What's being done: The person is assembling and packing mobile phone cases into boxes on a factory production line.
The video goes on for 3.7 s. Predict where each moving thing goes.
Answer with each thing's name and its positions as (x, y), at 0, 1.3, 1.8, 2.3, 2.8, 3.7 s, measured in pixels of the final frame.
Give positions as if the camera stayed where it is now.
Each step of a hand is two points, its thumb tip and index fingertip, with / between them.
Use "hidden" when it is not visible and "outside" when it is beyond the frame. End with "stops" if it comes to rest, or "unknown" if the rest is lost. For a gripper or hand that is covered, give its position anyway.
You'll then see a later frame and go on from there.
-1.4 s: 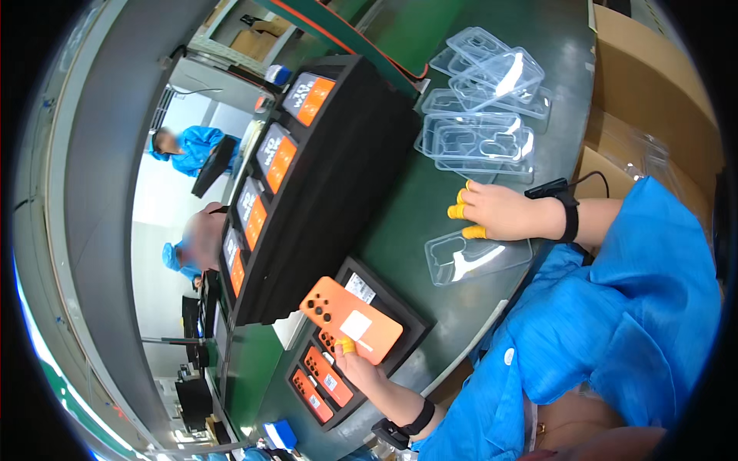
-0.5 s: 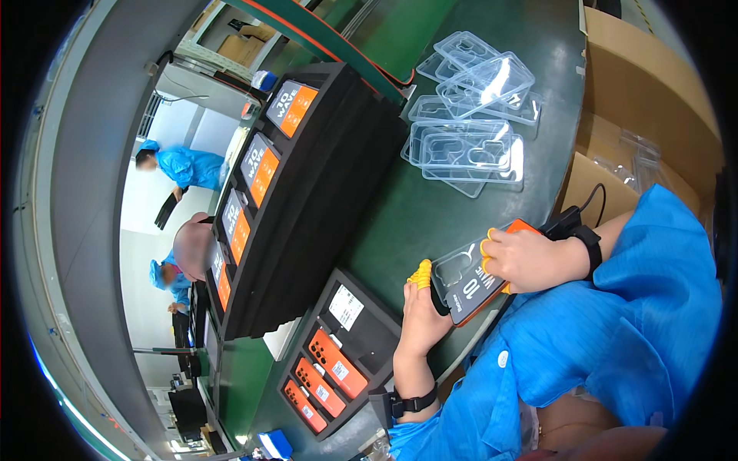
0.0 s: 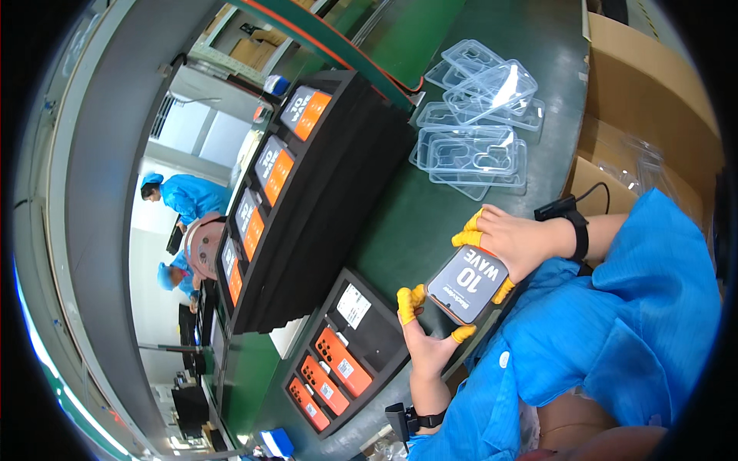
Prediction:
orange smartphone: (474, 275) (456, 290) (441, 305) (392, 339) (360, 326) (364, 324)
clear phone case: (474, 277) (456, 290) (442, 305) (393, 338) (360, 326) (364, 324)
left hand: (474, 324)/(411, 291) (429, 321)/(422, 321) (414, 354)/(407, 326) (437, 338)/(430, 332) (364, 348)/(370, 354) (401, 317)/(419, 302)
right hand: (499, 291)/(459, 245) (490, 273)/(478, 254) (469, 303)/(466, 275) (417, 342)/(414, 316) (415, 310)/(407, 277) (433, 190)/(432, 169)

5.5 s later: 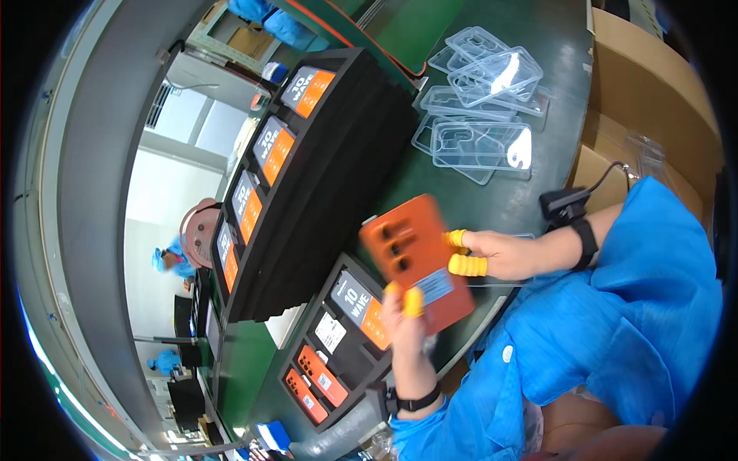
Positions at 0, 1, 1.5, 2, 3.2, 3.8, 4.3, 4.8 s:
orange smartphone: (417, 265) (484, 270) (451, 289) (445, 280) (325, 365) (339, 348) stops
orange smartphone: (322, 376) (322, 376) (322, 376) (322, 376) (322, 376) (322, 376) (319, 382) (324, 351)
clear phone case: (498, 260) (482, 272) (451, 289) (445, 280) (325, 365) (339, 348) stops
clear phone case: (481, 145) (481, 145) (481, 145) (481, 145) (477, 147) (447, 140) (450, 274) (462, 262)
left hand: (413, 291)/(399, 270) (479, 307)/(437, 276) (457, 316)/(435, 301) (439, 304)/(426, 298) (337, 386)/(347, 380) (323, 388)/(320, 397) (331, 381)/(323, 386) (333, 337)/(329, 328)
right hand: (450, 267)/(441, 245) (512, 286)/(468, 233) (480, 301)/(448, 241) (466, 300)/(450, 246) (456, 208)/(455, 185) (468, 175)/(477, 165) (462, 295)/(464, 275) (439, 283)/(429, 255)

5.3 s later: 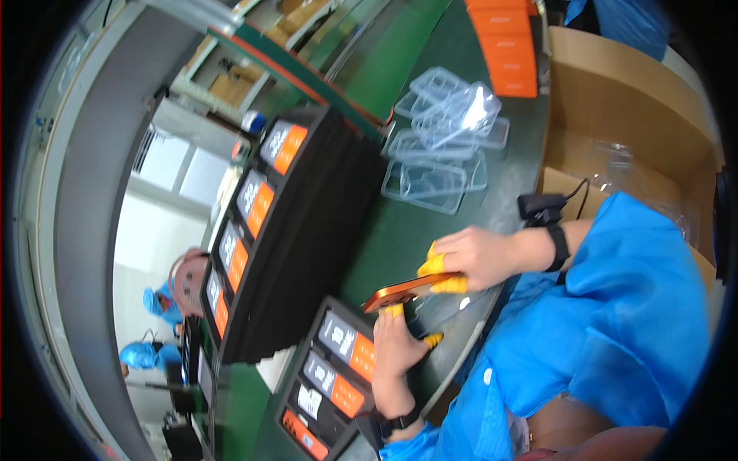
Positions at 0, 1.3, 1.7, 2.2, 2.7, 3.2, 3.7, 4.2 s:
orange smartphone: (413, 289) (409, 325) (408, 325) (411, 329) (365, 390) (327, 399) (316, 415) (318, 413)
clear phone case: (444, 311) (413, 323) (411, 323) (414, 327) (370, 386) (331, 396) (316, 414) (318, 413)
clear phone case: (423, 186) (423, 186) (423, 186) (423, 186) (423, 186) (423, 186) (418, 183) (392, 197)
left hand: (433, 334)/(402, 300) (437, 358)/(382, 343) (414, 344)/(392, 343) (414, 347)/(397, 343) (437, 366)/(422, 355) (355, 429)/(356, 414) (321, 429)/(328, 437) (311, 443)/(310, 452)
right hand: (439, 296)/(429, 283) (449, 327)/(410, 277) (445, 329)/(412, 281) (444, 327)/(428, 289) (403, 394)/(385, 363) (371, 390)/(364, 357) (437, 208)/(436, 185) (436, 190)/(434, 183)

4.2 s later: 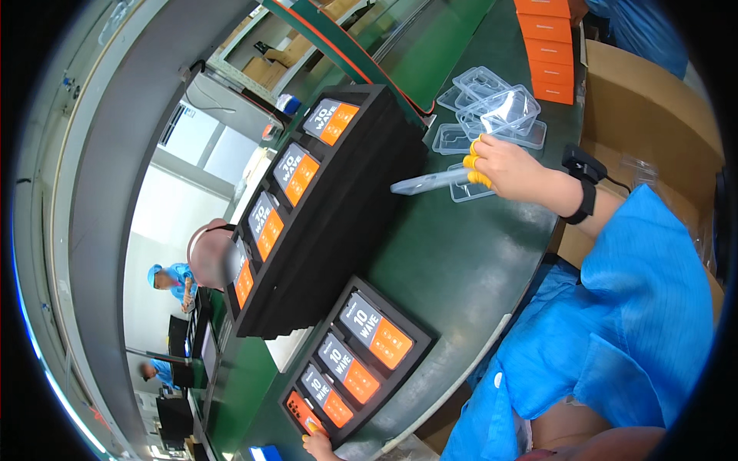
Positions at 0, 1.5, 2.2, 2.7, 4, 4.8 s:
orange smartphone: (306, 416) (466, 281) (445, 306) (423, 340) (306, 421) (306, 420)
clear phone case: (436, 181) (462, 287) (444, 307) (427, 334) (307, 420) (306, 420)
left hand: (311, 427)/(308, 437) (463, 324)/(423, 294) (448, 326)/(435, 326) (463, 355)/(441, 329) (298, 425)/(289, 431) (320, 402)/(318, 403)
right hand: (478, 179)/(477, 172) (490, 289)/(446, 253) (473, 311)/(447, 267) (448, 342)/(436, 312) (456, 271)/(446, 271) (432, 268)/(423, 247)

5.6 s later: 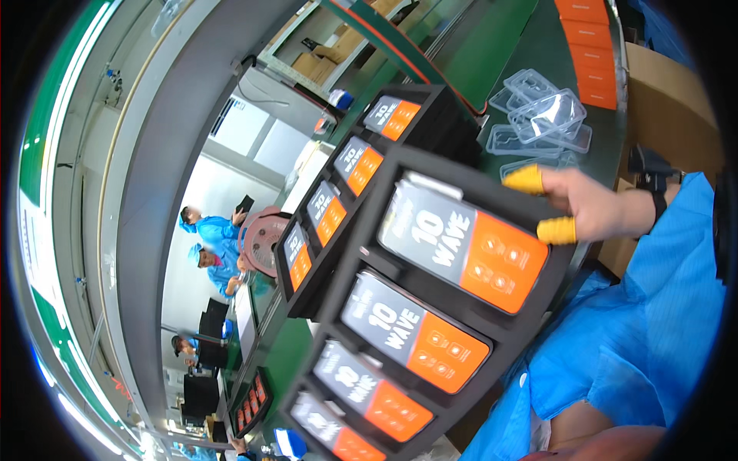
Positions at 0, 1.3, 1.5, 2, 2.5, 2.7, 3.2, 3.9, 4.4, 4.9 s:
bunch of clear phone cases: hidden (707, 204) (707, 204) (707, 204) (707, 204) (707, 204) (707, 204) (707, 204) (689, 169) (681, 212)
left hand: (326, 459)/(334, 448) (621, 243)/(625, 225) (624, 244)/(632, 233) (654, 227)/(649, 217) (597, 202)/(590, 201) (587, 199)/(583, 198) (589, 197)/(584, 200) (574, 210)/(573, 210) (571, 195)/(571, 203) (567, 185)/(571, 194)
right hand: (525, 232)/(491, 192) (640, 267)/(625, 249) (647, 250)/(634, 241) (666, 243)/(665, 244) (663, 178)/(659, 172) (657, 179)/(652, 174) (662, 185)/(657, 181) (694, 225)/(692, 224) (645, 187)/(644, 184) (696, 298)/(700, 270)

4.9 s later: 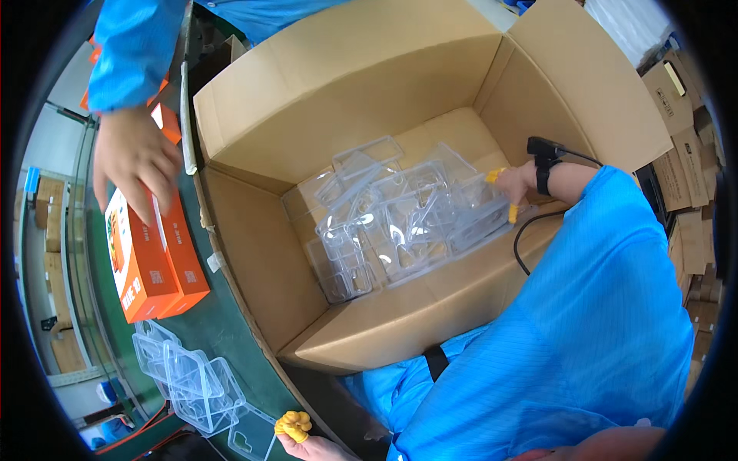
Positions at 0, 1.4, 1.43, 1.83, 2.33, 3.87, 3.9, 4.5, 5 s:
bunch of clear phone cases: (427, 217) (375, 254) (367, 261) (309, 312) hidden (215, 440) (222, 429) (229, 432) (225, 413)
clear phone case: hidden hidden hidden hidden hidden hidden hidden (160, 371) (138, 351)
left hand: (283, 420)/(294, 415) (289, 412)/(296, 403) (289, 410)/(296, 402) (290, 400)/(296, 395) outside/(255, 436) (257, 437)/(252, 453) (262, 434)/(252, 452) (242, 447)/(226, 448) (231, 438)/(217, 433)
right hand: (518, 218)/(495, 183) (413, 241)/(414, 223) (408, 243)/(408, 224) (397, 237)/(374, 204) (228, 399)/(202, 391) (159, 431)/(147, 417) (146, 418)/(134, 400) (139, 386)/(142, 372) (124, 352)/(119, 344)

